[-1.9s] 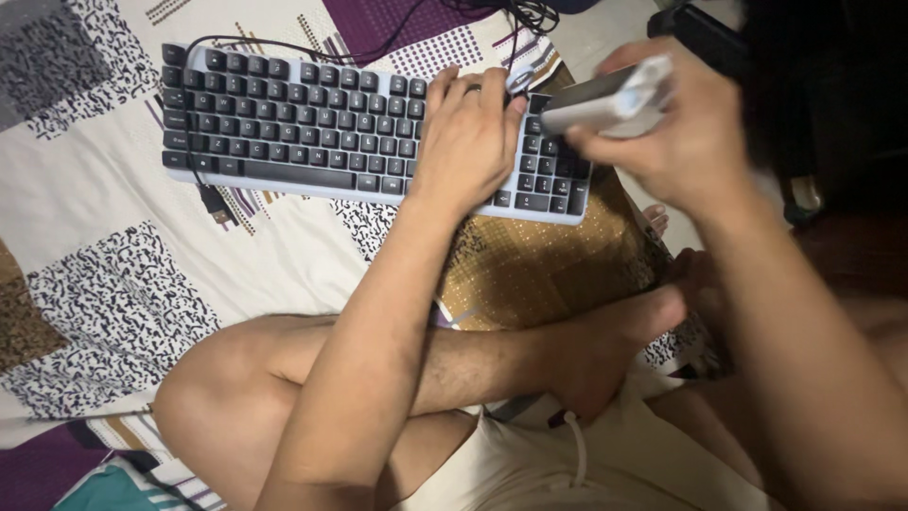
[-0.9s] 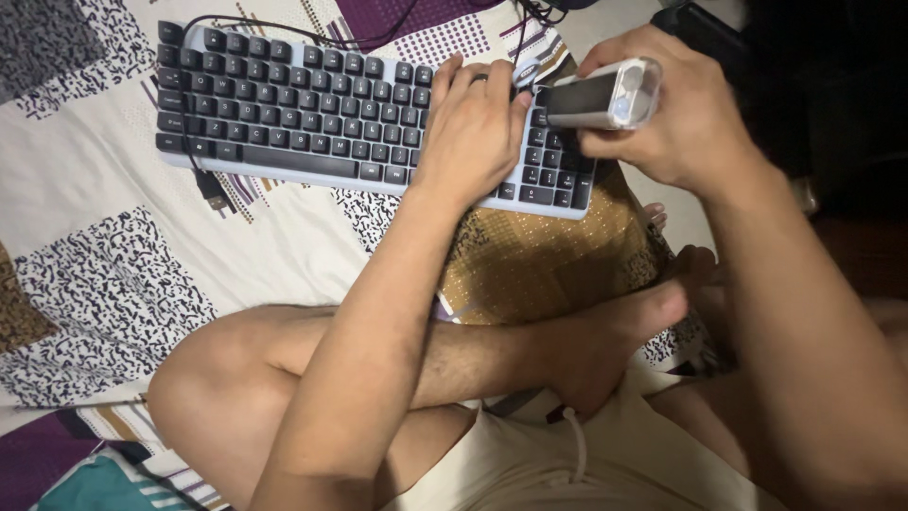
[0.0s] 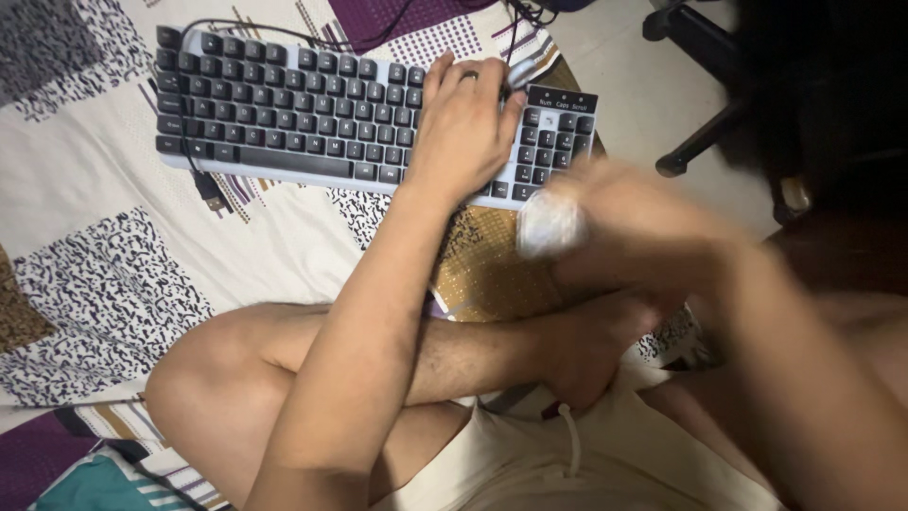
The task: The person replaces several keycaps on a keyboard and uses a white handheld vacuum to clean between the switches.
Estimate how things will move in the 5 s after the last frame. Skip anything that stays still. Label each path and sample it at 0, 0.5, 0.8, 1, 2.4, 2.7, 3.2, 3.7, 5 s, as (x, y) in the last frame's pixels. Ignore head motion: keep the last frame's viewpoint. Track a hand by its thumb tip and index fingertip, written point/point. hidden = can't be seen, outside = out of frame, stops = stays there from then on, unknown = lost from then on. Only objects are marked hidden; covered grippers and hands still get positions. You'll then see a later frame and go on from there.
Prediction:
white handheld keyboard cleaner: (550, 224) (576, 161) (617, 85) (617, 84) (588, 117) (586, 106) (606, 88) (487, 271) (501, 274)
light blue ring keycap puller: (521, 72) (528, 73) (528, 75) (529, 75) (525, 74) (524, 80) (525, 83) (532, 85) (583, 120)
left hand: (519, 92)/(501, 77) (528, 98)/(507, 77) (532, 99)/(508, 81) (529, 100)/(509, 88) (525, 98)/(504, 84) (523, 103)/(503, 82) (523, 105)/(505, 85) (530, 105)/(514, 80) (579, 139)/(573, 111)
right hand: (566, 270)/(549, 221) (563, 223)/(567, 174) (585, 131)/(611, 68) (585, 128)/(612, 63) (544, 157)/(585, 90) (559, 143)/(591, 82) (567, 130)/(597, 71) (506, 304)/(507, 254) (606, 131)/(611, 112)

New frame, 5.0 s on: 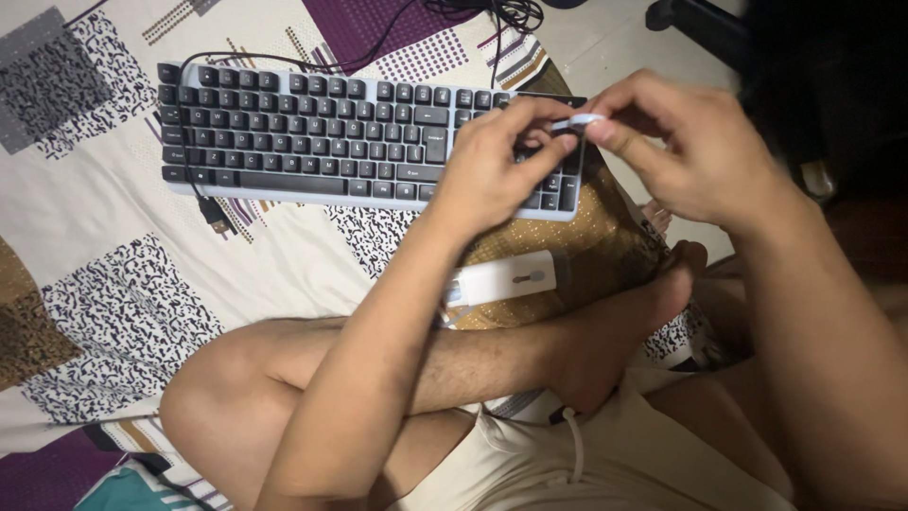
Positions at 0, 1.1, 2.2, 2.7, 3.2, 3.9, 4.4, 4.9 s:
light blue ring keycap puller: (576, 124) (499, 232) stops
black keycap: (541, 132) (519, 123) (544, 124) stops
left hand: (572, 143)/(566, 114) (529, 136)/(526, 110) (547, 139)/(543, 115) (539, 136)/(539, 115) (541, 135)/(541, 114) (540, 132)/(537, 116) stops
right hand: (598, 134)/(605, 113) (615, 202)/(562, 157) (552, 133)/(557, 116) (551, 133)/(558, 114) (551, 131)/(557, 110) (550, 136)/(557, 117) (546, 133)/(552, 117) (542, 133)/(548, 117)

